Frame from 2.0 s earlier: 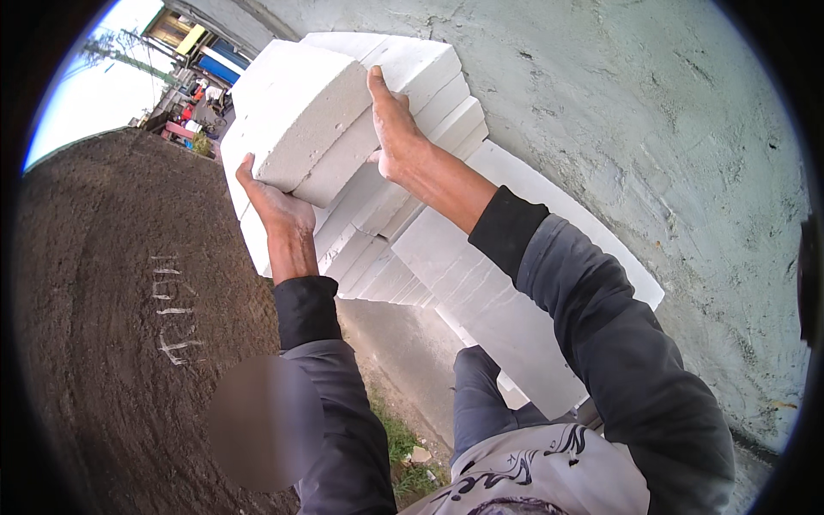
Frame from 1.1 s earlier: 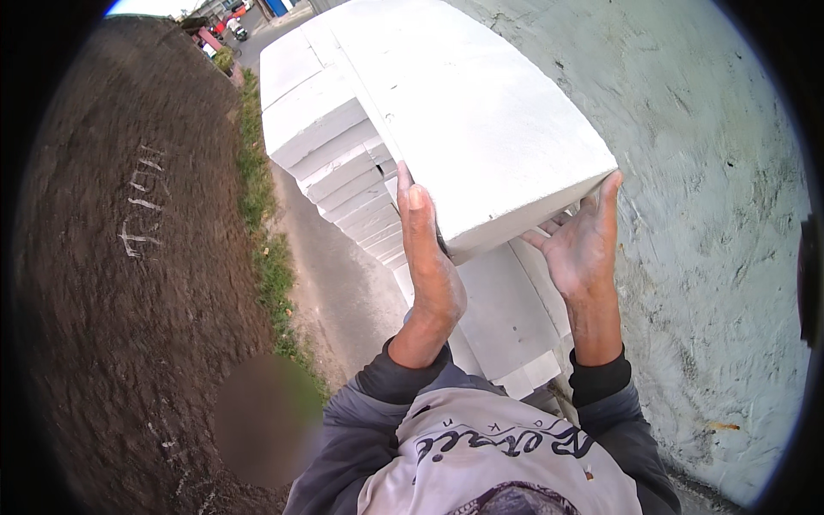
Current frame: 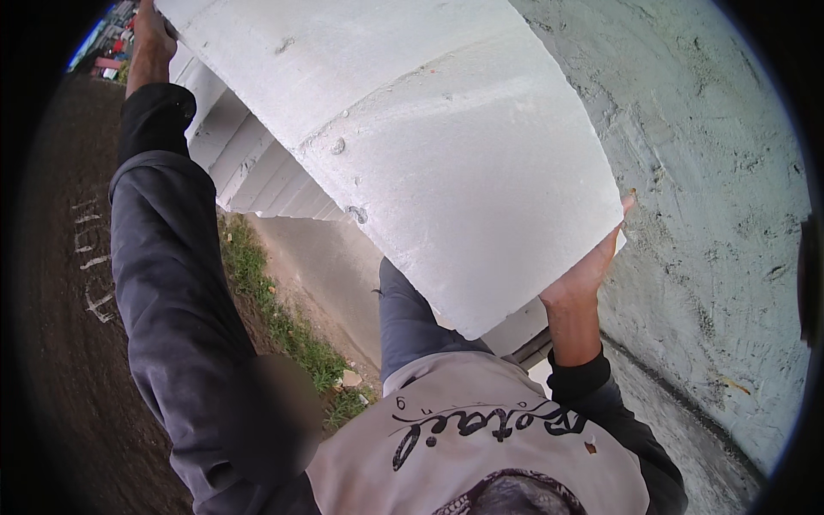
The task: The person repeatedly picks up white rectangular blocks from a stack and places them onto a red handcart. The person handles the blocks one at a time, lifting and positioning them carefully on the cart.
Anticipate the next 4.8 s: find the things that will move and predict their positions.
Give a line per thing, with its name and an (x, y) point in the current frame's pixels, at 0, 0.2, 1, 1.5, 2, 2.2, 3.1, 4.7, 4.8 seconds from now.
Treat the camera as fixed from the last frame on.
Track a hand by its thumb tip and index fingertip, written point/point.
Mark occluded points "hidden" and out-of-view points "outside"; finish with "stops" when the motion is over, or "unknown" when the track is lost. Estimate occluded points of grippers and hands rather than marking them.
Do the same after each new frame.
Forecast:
pair of stacked white blocks: (406, 122) (403, 118) (506, 202) (524, 268) (500, 252) (496, 249) (504, 248) (514, 211) (512, 208)
right hand: (626, 208)/(567, 168) (617, 196)/(562, 164) (671, 304)/(651, 279) (653, 340)/(634, 324) (638, 324)/(619, 313) (637, 321)/(616, 308) (631, 318)/(610, 302) (618, 296)/(606, 290) (627, 293)/(616, 289)

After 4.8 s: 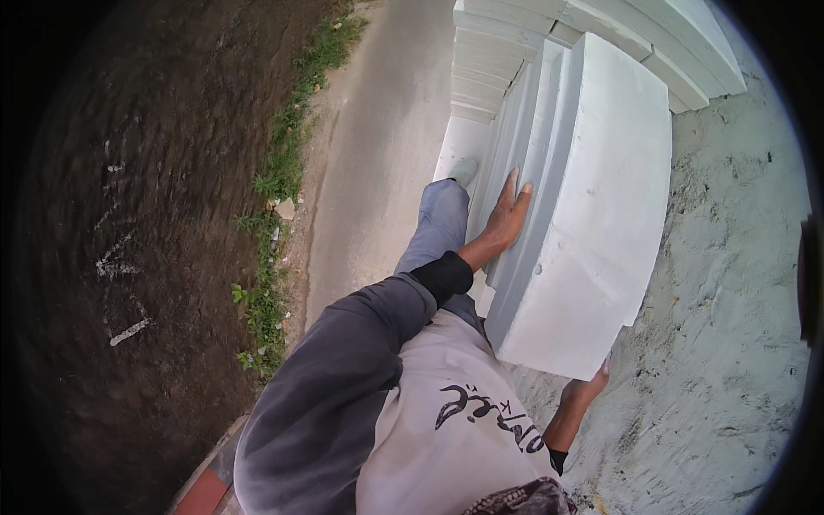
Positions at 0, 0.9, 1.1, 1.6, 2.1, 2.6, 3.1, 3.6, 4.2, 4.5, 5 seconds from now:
pair of stacked white blocks: (596, 210) (603, 187) stops
left hand: (528, 188)/(511, 174) (513, 184)/(505, 175) (510, 184)/(505, 175) (506, 186)/(505, 178) (501, 182)/(502, 173) (511, 186)/(502, 175) (511, 188)/(503, 177) (515, 188)/(507, 175) (446, 180)/(442, 181) (381, 218)/(370, 224) (538, 126)/(531, 95)
right hand: (601, 353)/(594, 343) (583, 232)/(611, 204) (581, 231)/(610, 204) (580, 231)/(608, 205) (577, 229)/(607, 202) (581, 231)/(610, 205) (581, 233)/(610, 208) (602, 236)/(627, 214) (617, 288)/(641, 271) (613, 287)/(636, 272) (593, 274)/(617, 255)

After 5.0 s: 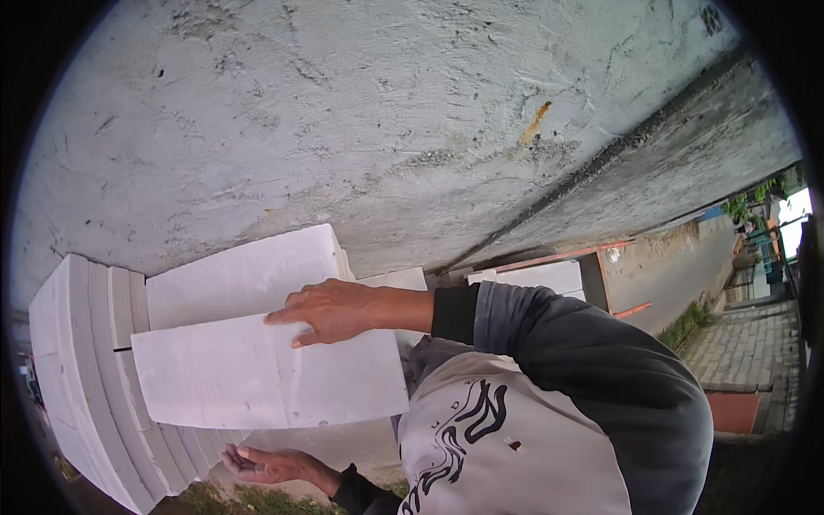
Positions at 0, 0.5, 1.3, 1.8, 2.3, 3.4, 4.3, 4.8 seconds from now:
left hand: (238, 452)/(224, 452) (271, 332)/(244, 314) (269, 297)/(247, 280) (281, 276)/(266, 264) (305, 258)/(288, 250) (321, 265)/(297, 261) (448, 340)/(434, 336) (423, 335)/(412, 337)
right hand: (299, 345)/(274, 321) (287, 336)/(272, 304) (455, 277)/(457, 269) (519, 353)/(521, 361) (497, 339)/(498, 340) (476, 398)/(475, 400) (474, 373)/(479, 371) (485, 335)/(501, 327)

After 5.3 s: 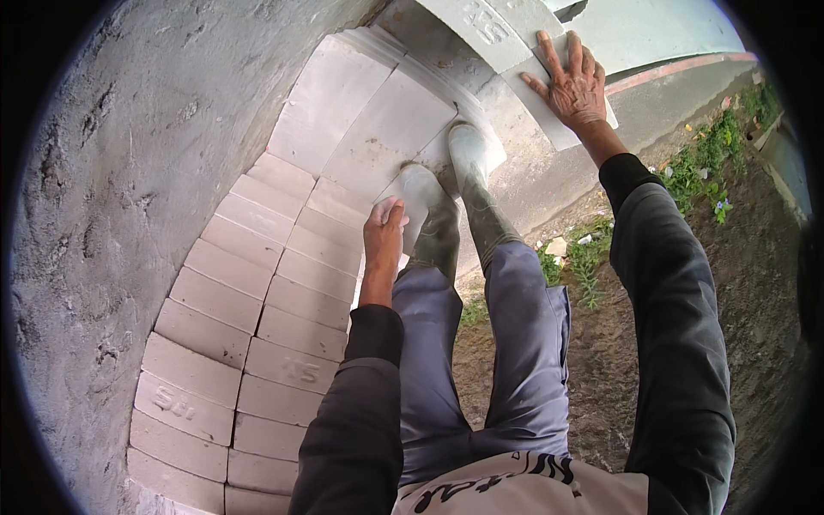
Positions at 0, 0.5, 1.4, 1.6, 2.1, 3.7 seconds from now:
left hand: (399, 202)/(396, 198) (392, 164)/(387, 164) (388, 159)/(386, 160) (391, 175)/(391, 174) (336, 191)/(332, 190) (597, 253)/(600, 247)
right hand: (524, 75)/(536, 33) (524, 77)/(537, 35) (531, 81)/(546, 37) (530, 79)/(547, 35) (529, 75)/(546, 33) (584, 253)/(566, 242)

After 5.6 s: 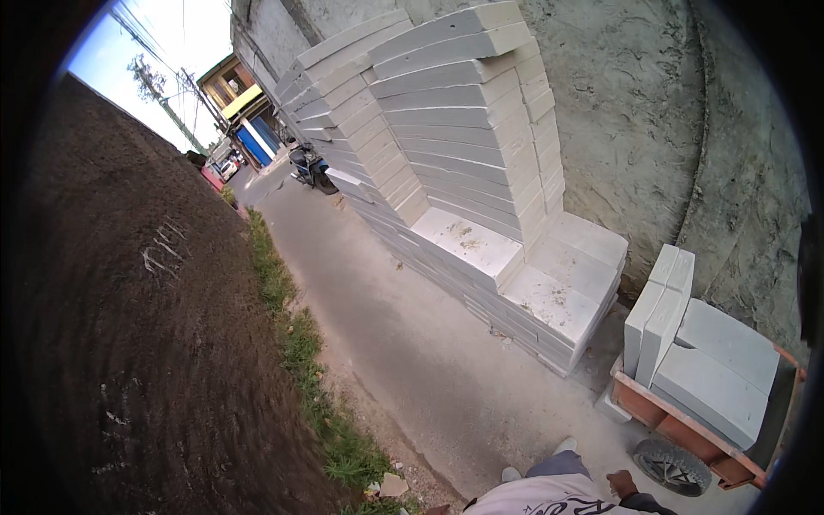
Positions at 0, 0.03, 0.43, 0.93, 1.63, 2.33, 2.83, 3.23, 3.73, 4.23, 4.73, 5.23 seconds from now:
pair of stacked white blocks: (451, 39) (451, 39) (451, 39) (451, 39) (451, 39) (451, 39) (451, 39) (463, 36) (462, 36) (460, 40) (451, 39) (517, 20)
left hand: (455, 496)/(449, 492) (458, 494)/(453, 490) (494, 408)/(489, 410) (490, 409)/(484, 414) (503, 336)/(500, 342) (487, 262)/(477, 264) (504, 94)/(464, 85) (505, 96)/(467, 84) (506, 95)/(467, 84) (504, 95)/(466, 85) (500, 94)/(462, 84) (473, 94)/(444, 89)
right hand: (605, 474)/(607, 481) (608, 471)/(609, 478) (617, 399)/(622, 403) (629, 468)/(630, 472) (607, 387)/(607, 390) (605, 245)/(603, 253) (535, 29)/(551, 41) (525, 7)/(543, 13) (536, 11)/(545, 14) (527, 7)/(542, 17) (550, 33)/(563, 44) (632, 237)/(648, 241)

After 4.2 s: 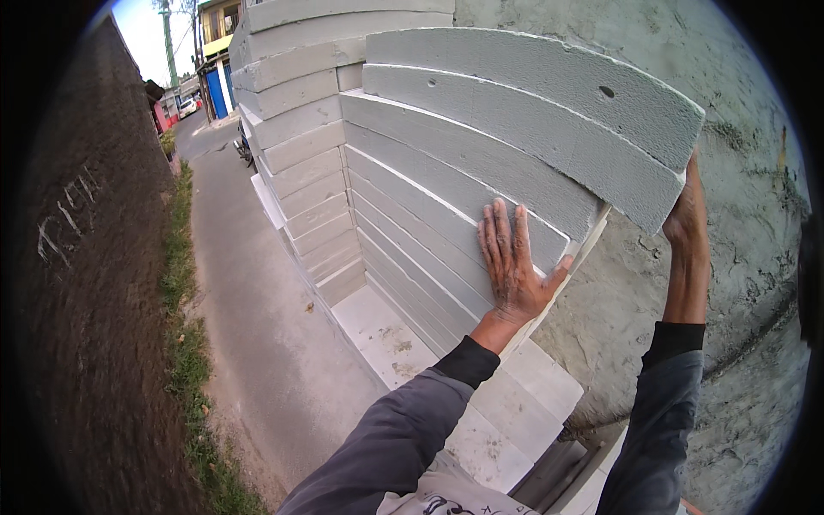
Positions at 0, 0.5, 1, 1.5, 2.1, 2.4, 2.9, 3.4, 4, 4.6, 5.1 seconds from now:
pair of stacked white blocks: (547, 109) (532, 102) (619, 161) stops
left hand: (568, 262)/(516, 208) (566, 262)/(514, 209) (513, 224)/(469, 190) (490, 204)/(463, 177) (483, 211)/(463, 181) (497, 215)/(466, 183) (507, 228)/(480, 193) (544, 250)/(494, 208) unknown
right hand: (696, 148)/(673, 151) (699, 214)/(679, 213) (599, 454)/(612, 456) (556, 476)/(572, 465) (559, 458)/(583, 437) (562, 494)/(591, 482) (579, 499)/(602, 496) stops

